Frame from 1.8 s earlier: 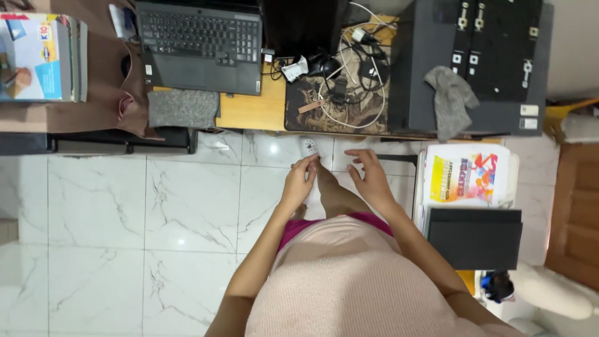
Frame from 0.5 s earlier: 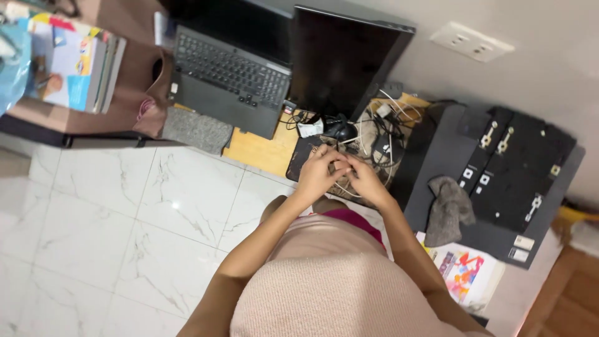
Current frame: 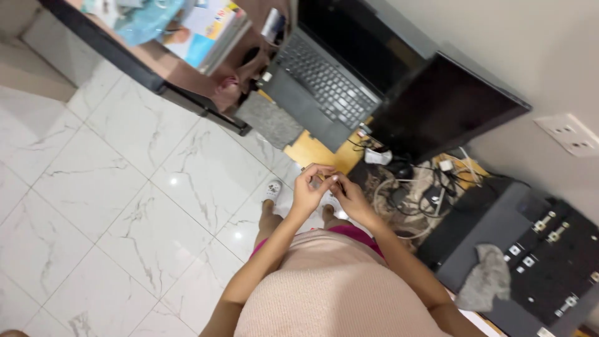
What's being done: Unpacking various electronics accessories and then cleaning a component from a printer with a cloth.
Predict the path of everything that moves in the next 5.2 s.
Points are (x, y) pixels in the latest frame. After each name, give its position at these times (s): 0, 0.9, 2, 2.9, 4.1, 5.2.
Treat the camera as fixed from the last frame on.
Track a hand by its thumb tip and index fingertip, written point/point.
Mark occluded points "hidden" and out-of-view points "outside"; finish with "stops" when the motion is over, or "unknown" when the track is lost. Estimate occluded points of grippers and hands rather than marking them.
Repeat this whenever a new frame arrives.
small brown strap: (325, 176) hidden hidden outside outside outside
left hand: (335, 177)/(333, 168) (188, 143)/(193, 135) outside outside outside (45, 30)/(54, 30)
right hand: (332, 184)/(331, 179) (206, 163)/(207, 151) (58, 38)/(60, 29) outside outside (48, 57)/(62, 53)

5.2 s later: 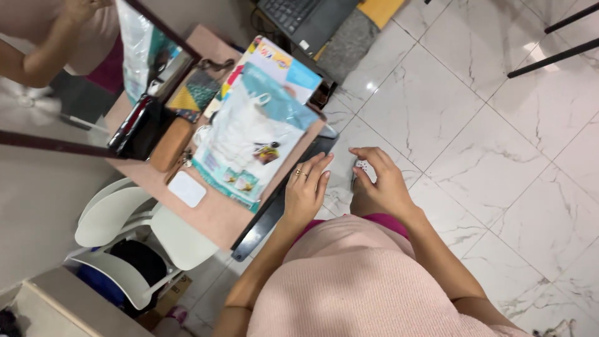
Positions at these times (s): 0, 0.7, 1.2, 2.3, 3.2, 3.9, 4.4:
left hand: (326, 173)/(330, 157) (486, 76)/(488, 54) outside outside outside outside outside
right hand: (353, 171)/(351, 153) (511, 76)/(519, 48) outside outside outside outside outside

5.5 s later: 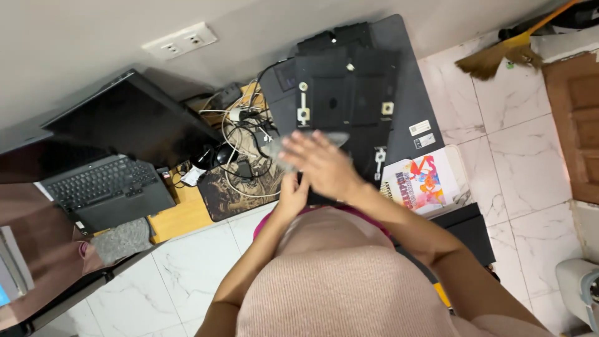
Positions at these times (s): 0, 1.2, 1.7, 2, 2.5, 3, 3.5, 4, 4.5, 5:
gray cleaning cloth: (298, 148) (358, 122) (337, 164) (321, 186) (315, 125) (326, 118) (365, 117) (367, 111) (524, 131) (442, 190)
black plastic printer tray: (344, 122) (308, 124) (298, 134) (318, 148) (322, 153) (328, 155) (318, 157) (319, 157) (425, 162) (352, 176)
left hand: (309, 171)/(306, 158) (272, 172)/(280, 159) (279, 159)/(271, 138) (240, 164)/(270, 155) (264, 172)/(298, 159) (260, 180)/(302, 164) (245, 179)/(288, 162) (250, 181)/(294, 165) (302, 190)/(290, 143) (294, 177)/(305, 163)
right hand: (306, 164)/(283, 149) (360, 132)/(379, 105) (338, 180)/(338, 155) (338, 198)/(310, 198) (313, 151)/(311, 124) (328, 133)/(338, 105) (361, 126)/(374, 99) (370, 117)/(390, 95) (520, 146)/(499, 135) (472, 170)/(450, 167)

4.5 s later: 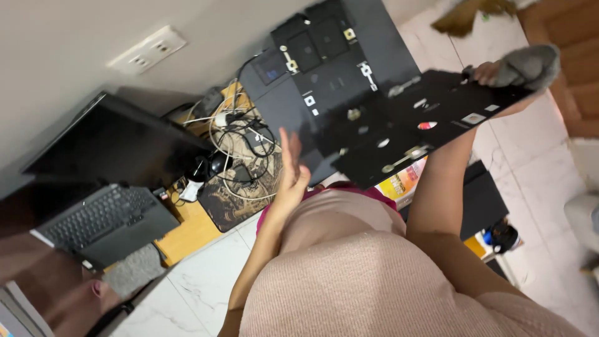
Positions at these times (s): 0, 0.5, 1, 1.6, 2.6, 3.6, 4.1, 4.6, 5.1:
gray cleaning cloth: (526, 67) (451, 148) (365, 153) (448, 223) (434, 277) (442, 286) (471, 277) (397, 192) (370, 124)
black plastic printer tray: (426, 124) (356, 152) (397, 156) (463, 199) (447, 218) (459, 221) (471, 207) stops
left hand: (310, 175)/(287, 129) (297, 164)/(305, 148) (328, 176)/(333, 164) (396, 219)/(403, 204) (405, 214)/(401, 210) (410, 235)/(401, 221) (456, 264)/(458, 250) (352, 181)/(353, 168) (317, 128)/(300, 111)
right hand: (524, 85)/(499, 78) (478, 119)/(456, 122) (345, 173)/(345, 149) (428, 235)/(439, 225) (439, 250)/(443, 249) (449, 259)/(454, 260) (465, 264)/(471, 257) (385, 187)/(394, 182) (362, 111)/(375, 96)

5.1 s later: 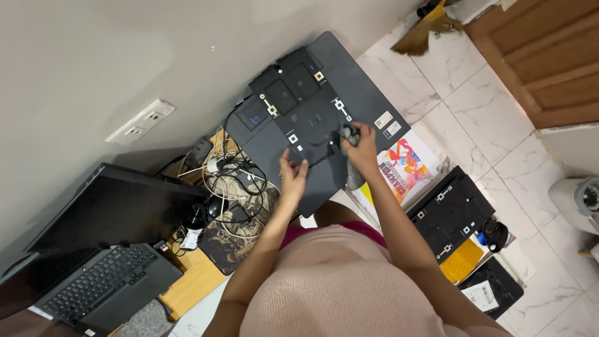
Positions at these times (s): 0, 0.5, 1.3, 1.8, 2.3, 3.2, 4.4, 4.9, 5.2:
gray cleaning cloth: (352, 150) (356, 165) (360, 176) (320, 155) (283, 148) (336, 96) (273, 177) (280, 173) (345, 122)
black plastic printer tray: (302, 108) (310, 113) (313, 121) (311, 146) (308, 154) (287, 141) (317, 153) (317, 145) (316, 161)
left hand: (305, 160)/(287, 147) (300, 151)/(288, 149) (303, 164)/(302, 151) (304, 186)/(298, 176) (288, 206)/(277, 194) (273, 203)/(268, 192) (294, 201)/(289, 184) (288, 205)/(285, 189) (287, 209)/(288, 186)
right hand: (343, 140)/(353, 125) (345, 136)/(351, 130) (346, 150)/(341, 156) (318, 170)/(317, 135) (280, 177)/(263, 156) (335, 81)/(338, 73) (278, 189)/(269, 169) (282, 193)/(272, 164) (337, 135)/(351, 113)

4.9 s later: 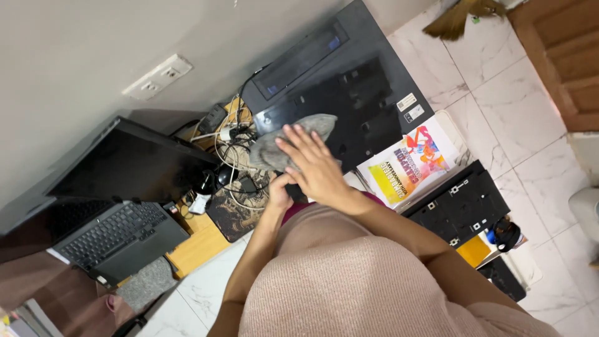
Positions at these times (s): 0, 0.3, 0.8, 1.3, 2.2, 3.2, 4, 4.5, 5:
gray cleaning cloth: (288, 143) (362, 97) (405, 126) (463, 195) (541, 309) (522, 289) outside (464, 304) (437, 278)
black plastic printer tray: (329, 122) (327, 138) (355, 165) (398, 201) (483, 300) (460, 275) (539, 271) (494, 240) (448, 215)
left hand: (294, 181)/(292, 164) (292, 183)/(296, 160) (309, 185)/(323, 168) (351, 206)/(366, 193) (435, 296)/(449, 289) (424, 270)/(439, 259) (467, 278)/(519, 291) (454, 241)/(456, 217) (409, 221)/(406, 211)
right hand: (288, 164)/(281, 133) (352, 111)/(370, 88) (396, 133)/(415, 118) (443, 194)/(472, 189) (519, 305)/(549, 302) (504, 286)/(525, 280) (545, 311)/(522, 285) (479, 275)/(472, 265) (445, 250)/(446, 248)

